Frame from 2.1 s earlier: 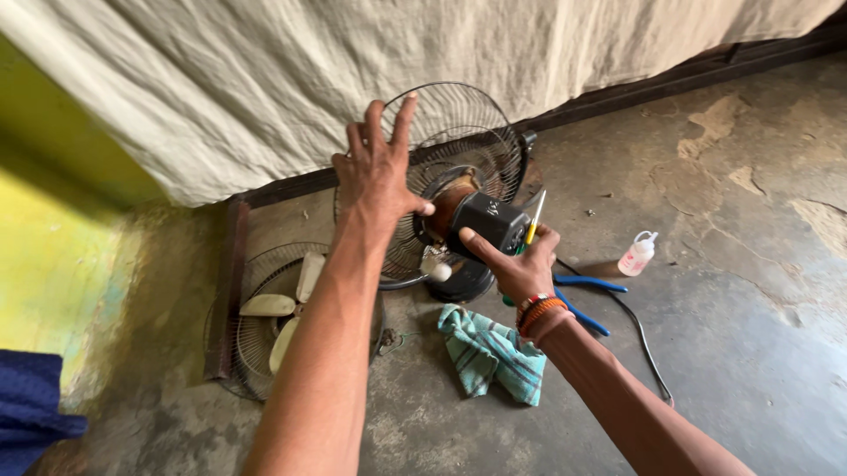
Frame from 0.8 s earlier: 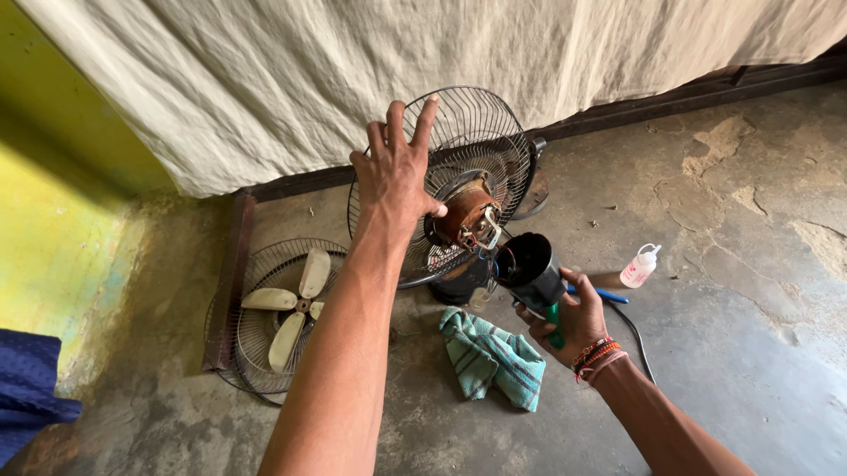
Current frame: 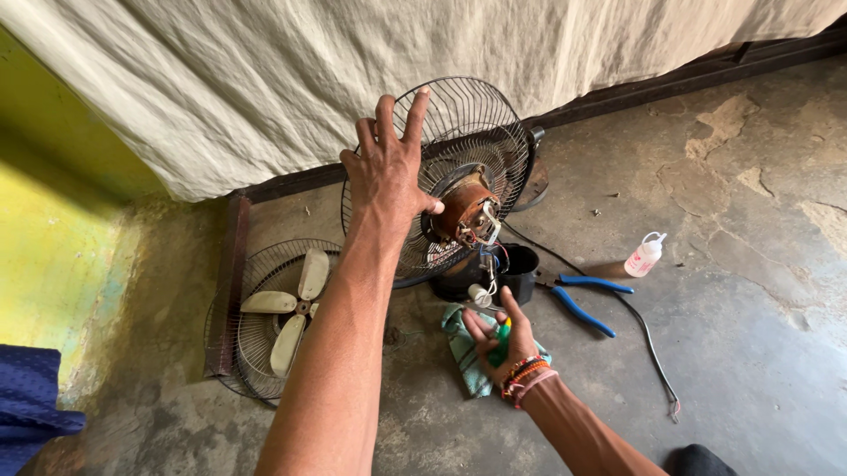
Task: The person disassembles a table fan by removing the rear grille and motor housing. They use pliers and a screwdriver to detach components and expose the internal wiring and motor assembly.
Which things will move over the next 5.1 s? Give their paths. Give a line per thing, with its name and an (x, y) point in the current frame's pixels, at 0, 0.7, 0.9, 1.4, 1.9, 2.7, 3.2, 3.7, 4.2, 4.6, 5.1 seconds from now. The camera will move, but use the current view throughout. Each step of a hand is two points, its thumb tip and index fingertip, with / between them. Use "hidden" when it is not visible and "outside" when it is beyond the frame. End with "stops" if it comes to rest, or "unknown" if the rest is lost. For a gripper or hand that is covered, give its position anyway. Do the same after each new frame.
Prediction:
table fan with wire grille and rusty motor: (451, 198) (448, 201) (447, 201) (447, 201) (447, 200) (450, 201) (452, 197) (451, 200) (445, 193) (458, 180) (446, 188)
black plastic motor cover: (513, 271) (513, 271) (513, 271) (513, 271) (494, 288) (491, 274) (475, 269) (492, 277) (484, 223) (488, 219) (491, 212)
green and yellow screwdriver: (502, 333) (528, 287) (548, 265) (556, 251) (545, 257) (534, 301) (514, 306) (510, 325) (534, 222) (538, 217) (538, 212)
white cylindrical capacitor: (479, 296) (484, 285) (502, 269) (523, 263) (516, 280) (533, 257) stops
left hand: (438, 204)/(422, 90) (435, 207)/(419, 92) (434, 207)/(420, 93) (435, 207)/(421, 94) (435, 207)/(421, 94) (439, 207)/(425, 95) (436, 205)/(424, 90) (437, 205)/(424, 93) (438, 204)/(423, 90) (444, 204)/(442, 92) (447, 166)/(405, 93)
right hand: (508, 291)/(493, 307) (514, 282)/(510, 282) (532, 261)/(525, 263) (530, 257)/(546, 247) (525, 259)/(544, 252) (530, 280)/(523, 287) (512, 274)/(496, 290) (527, 272)/(488, 289) (476, 229)/(533, 217) (466, 234)/(540, 224) (467, 228)/(542, 215)

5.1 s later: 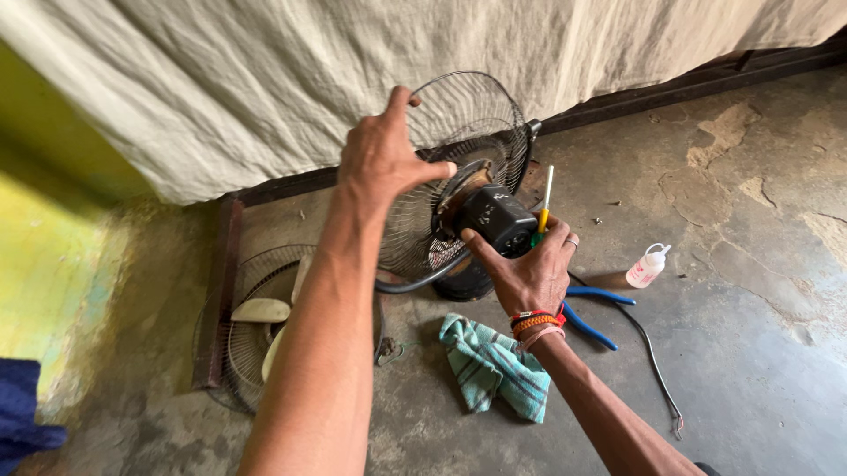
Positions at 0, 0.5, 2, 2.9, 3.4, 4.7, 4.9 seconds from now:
table fan with wire grille and rusty motor: (447, 194) (454, 195) (462, 195) (456, 200) (459, 193) (465, 181) (465, 179)
black plastic motor cover: (495, 221) (538, 235) (538, 276) stops
green and yellow screwdriver: (543, 219) (578, 245) (589, 300) (579, 223) (548, 204) (538, 175) (632, 142)
left hand: (449, 172)/(405, 97) (442, 167)/(388, 92) (444, 163)/(387, 79) (421, 154)/(385, 118) (432, 173)/(455, 146) (444, 155)/(451, 125) (448, 160)/(451, 125)
right hand: (469, 236)/(547, 223) (552, 230)/(560, 233) (570, 301)/(571, 296) (581, 235)/(597, 228) (545, 212)/(551, 204) (541, 179)/(540, 164) (593, 152)/(583, 147)

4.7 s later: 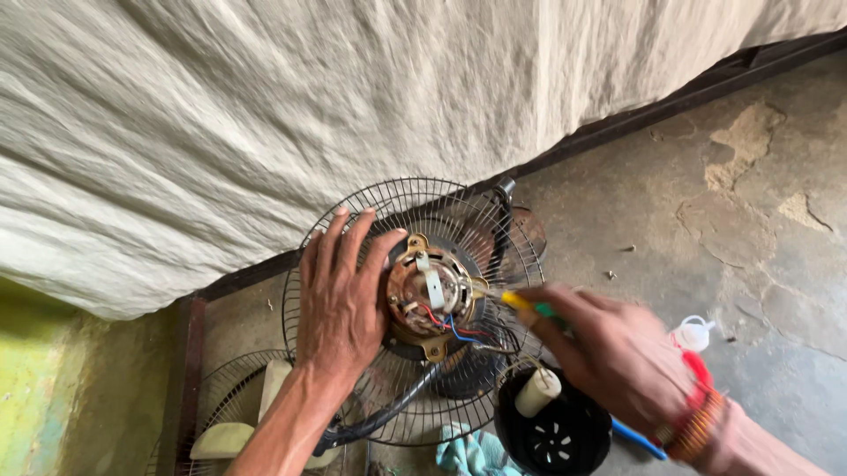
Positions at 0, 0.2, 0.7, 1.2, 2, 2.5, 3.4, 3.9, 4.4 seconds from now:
green and yellow screwdriver: (516, 301) (649, 264) (553, 299) (504, 324) (509, 333) (509, 345) (518, 392) (535, 360) (547, 332)
left hand: (391, 270)/(394, 229) (397, 273)/(394, 231) (405, 283)/(385, 234) (387, 274)/(385, 231) stops
right hand: (521, 312)/(518, 281) (591, 282)/(575, 265) (548, 317)/(542, 295) (519, 341)/(524, 331) (511, 350)/(521, 341) (518, 363)/(523, 351) (523, 404)/(532, 389) (545, 382)/(552, 365) (564, 373)/(566, 343)

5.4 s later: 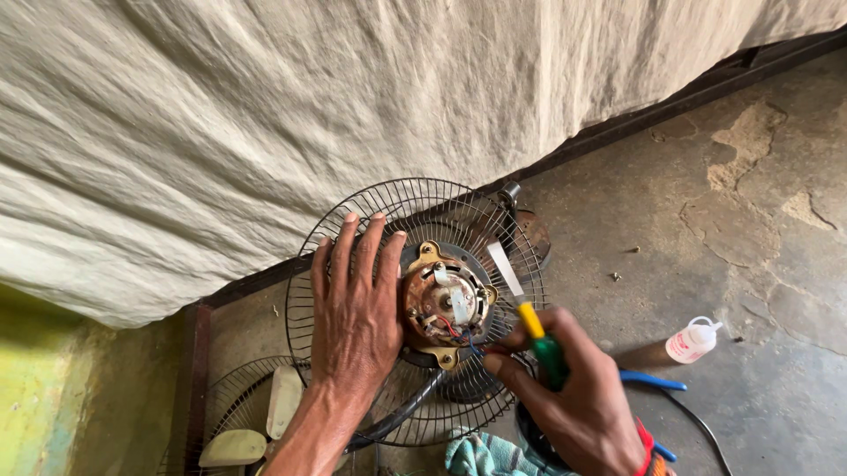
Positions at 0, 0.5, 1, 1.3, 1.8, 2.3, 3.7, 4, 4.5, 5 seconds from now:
green and yellow screwdriver: (531, 321) (489, 421) (491, 428) (502, 420) (510, 413) (554, 376) (584, 327) stops
blue-handled pliers: (641, 390) (641, 390) (641, 390) (641, 390) (641, 390) (641, 390) (600, 392) (597, 398) (614, 407) outside
left hand: (393, 282)/(396, 233) (401, 281)/(400, 235) (404, 286)/(403, 239) (412, 286)/(408, 239) (416, 290)/(407, 239) (426, 254)/(368, 183) (420, 275)/(368, 173) (430, 254)/(365, 178) (426, 253)/(357, 182) (386, 300)/(350, 172)
right hand: (486, 366)/(512, 338) (482, 426)/(487, 403) (490, 429)/(487, 408) (492, 428)/(497, 395) (504, 423)/(509, 397) (536, 392)/(537, 373) (616, 427)/(609, 355) (608, 430)/(609, 370) (618, 413)/(610, 404) (509, 413)/(517, 416)

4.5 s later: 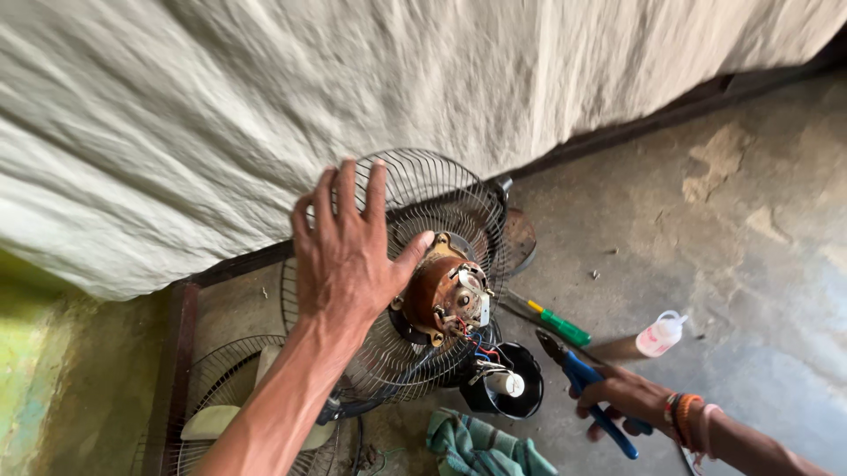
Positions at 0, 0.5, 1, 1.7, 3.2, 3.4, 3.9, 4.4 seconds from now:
blue-handled pliers: (585, 383) (516, 469) (446, 447) (486, 422) (488, 409) (491, 417) (489, 396) (497, 419)
left hand: (426, 237)/(370, 168) (385, 280)/(361, 160) (392, 264)/(346, 169) (403, 257)/(362, 169) stops
right hand: (588, 399)/(580, 393) (498, 370)/(503, 378) (466, 358)/(453, 377) (476, 328)/(466, 365) (477, 346)/(473, 357) (485, 343)/(469, 359) (483, 348)/(491, 350) (488, 332)/(469, 366)

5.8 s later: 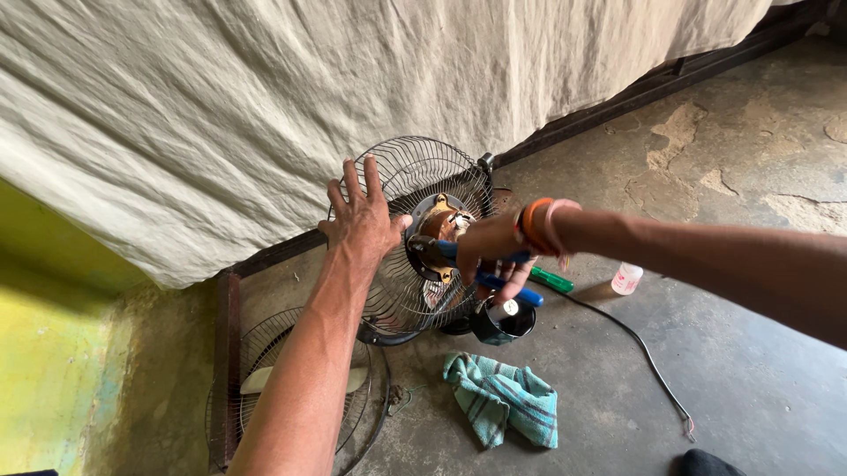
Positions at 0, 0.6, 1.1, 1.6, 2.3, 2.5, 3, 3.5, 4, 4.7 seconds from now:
right hand: (471, 275)/(474, 274) (473, 265)/(469, 286) (473, 271)/(462, 291) (475, 275)/(473, 284) (468, 267)/(453, 294) (475, 272)/(480, 278) (467, 283)/(466, 292) (482, 260)/(474, 282) (469, 286)/(470, 288) (470, 269)/(455, 291)

